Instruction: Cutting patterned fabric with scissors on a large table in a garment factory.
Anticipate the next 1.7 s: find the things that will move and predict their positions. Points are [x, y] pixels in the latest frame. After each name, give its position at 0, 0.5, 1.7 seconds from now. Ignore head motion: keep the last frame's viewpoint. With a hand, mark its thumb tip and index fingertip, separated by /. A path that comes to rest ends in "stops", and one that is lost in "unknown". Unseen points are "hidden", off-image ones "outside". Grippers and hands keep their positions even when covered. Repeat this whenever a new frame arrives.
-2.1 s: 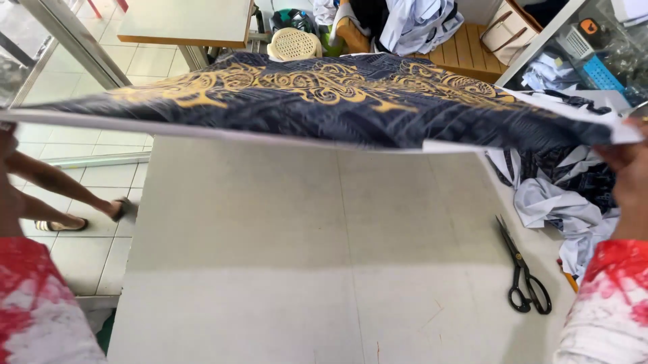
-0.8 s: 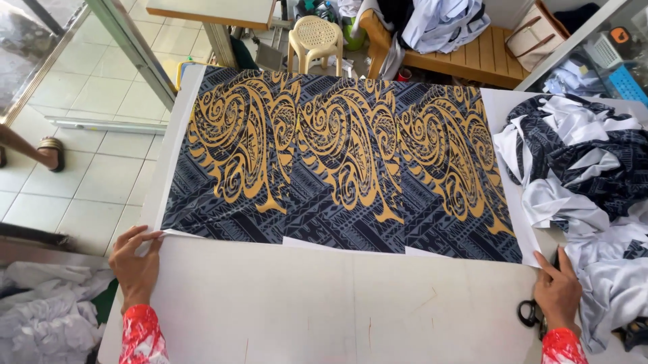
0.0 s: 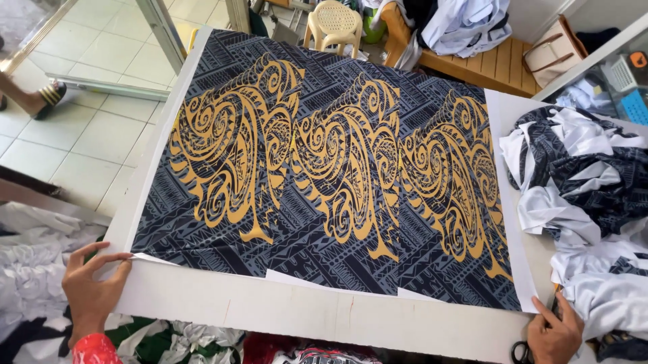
black tailor scissors: [529, 344] [529, 344] [546, 325]
left hand: [126, 261]/[125, 253] [124, 263]/[125, 254] [238, 278]/[208, 266]
right hand: [550, 317]/[539, 297] [558, 316]/[541, 293] [536, 336]/[552, 327]

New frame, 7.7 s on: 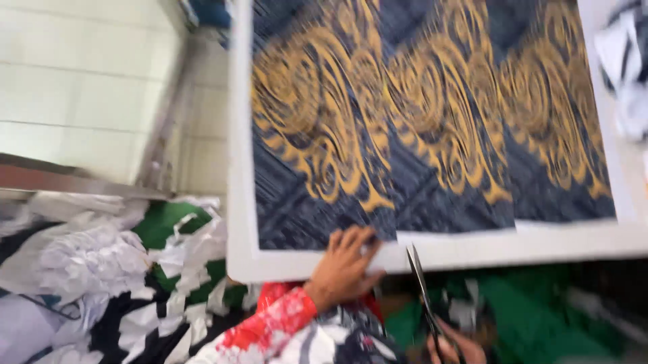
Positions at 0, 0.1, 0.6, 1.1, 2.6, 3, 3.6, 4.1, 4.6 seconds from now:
black tailor scissors: [429, 308] [426, 320] [415, 308] [406, 288] [406, 282] [400, 265] [401, 259] [402, 249] [403, 240]
left hand: [382, 273]/[379, 242] [384, 272]/[381, 245] [386, 264]/[386, 238] stops
right hand: [441, 341]/[434, 322] [437, 349]/[431, 329] [427, 339]/[419, 315] [420, 319]/[412, 297] [420, 307]/[410, 291] [408, 293]/[406, 274] [402, 291]/[405, 270] [400, 280]/[406, 261] [418, 258]/[402, 249]

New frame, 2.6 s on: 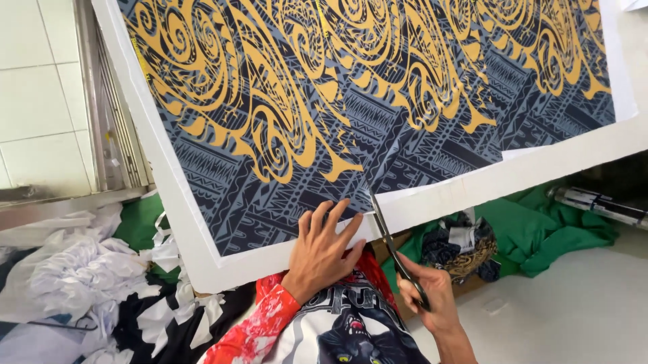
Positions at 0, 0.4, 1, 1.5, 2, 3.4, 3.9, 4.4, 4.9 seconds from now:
black tailor scissors: [392, 246] [382, 231] [383, 225] [382, 215] [379, 207] [376, 211] [378, 201] [374, 196] [372, 182]
left hand: [362, 238]/[359, 216] [362, 239]/[358, 216] [360, 237]/[358, 217] [360, 237]/[359, 218] [359, 240]/[358, 216] [338, 236]/[370, 212] stops
right hand: [410, 269]/[398, 253] [395, 260]/[390, 239] [388, 259]/[389, 235] [384, 250]/[388, 226] [398, 225]/[380, 216] [393, 231]/[381, 214] [385, 230]/[385, 209] [381, 232]/[384, 208] [380, 213]/[380, 192]

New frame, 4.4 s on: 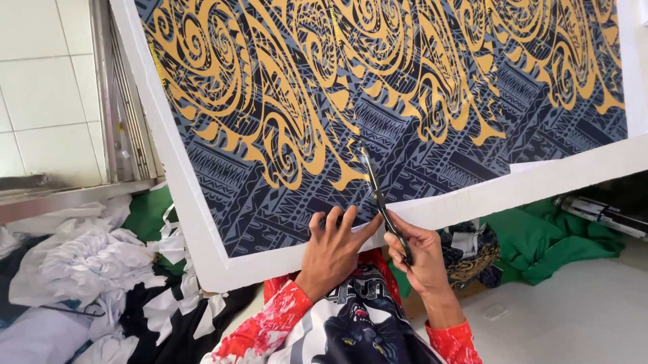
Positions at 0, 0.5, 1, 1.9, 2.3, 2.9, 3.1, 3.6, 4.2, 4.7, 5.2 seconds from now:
black tailor scissors: [381, 204] [380, 190] [378, 177] [373, 152] [370, 143] [367, 126] [368, 122] [364, 109] [359, 86] [354, 76] [351, 54]
right hand: [386, 241]/[390, 217] [385, 221]/[386, 200] [385, 207]/[385, 188] [381, 176]/[378, 162] [381, 172]/[376, 152] [374, 151]/[369, 133] [377, 151]/[372, 135] [370, 134]/[366, 118] [372, 110]/[378, 120] [361, 101]/[358, 88] [364, 73]/[359, 75]

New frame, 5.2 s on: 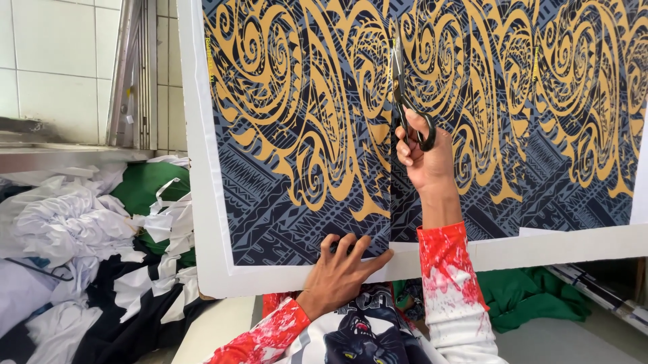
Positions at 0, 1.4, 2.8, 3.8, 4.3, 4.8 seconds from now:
black tailor scissors: [400, 93] [399, 48] outside outside outside outside
left hand: [347, 261]/[386, 253] [346, 263]/[385, 252] [358, 261]/[385, 251] [355, 264]/[385, 254] [356, 265]/[385, 253] [362, 260]/[383, 252]
right hand: [409, 115]/[401, 113] [404, 64]/[408, 73] outside outside outside outside

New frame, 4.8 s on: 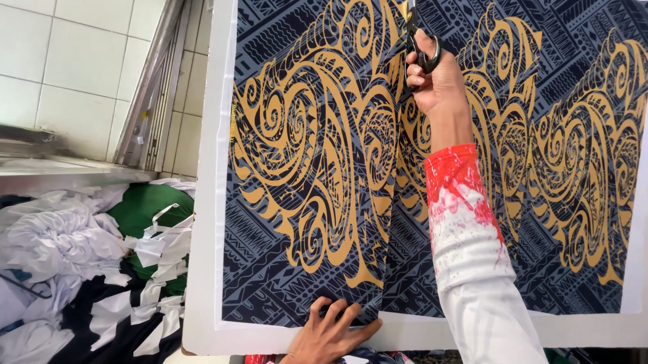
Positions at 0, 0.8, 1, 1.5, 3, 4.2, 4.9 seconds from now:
black tailor scissors: [414, 30] [420, 13] [415, 12] [384, 38] outside [436, 363] [435, 361]
navy and gold single fabric panel: hidden hidden hidden [304, 161] [247, 227] stops
left hand: [353, 325]/[376, 320] [376, 349]/[373, 321] [379, 357]/[374, 320] [344, 330]/[374, 316] [409, 340]/[418, 317] [406, 339]/[434, 316] [401, 339]/[432, 316]
right hand: [417, 34]/[416, 40] [428, 10]/[417, 16] [418, 8]/[417, 17] [387, 55]/[381, 47] outside outside outside/[438, 357]

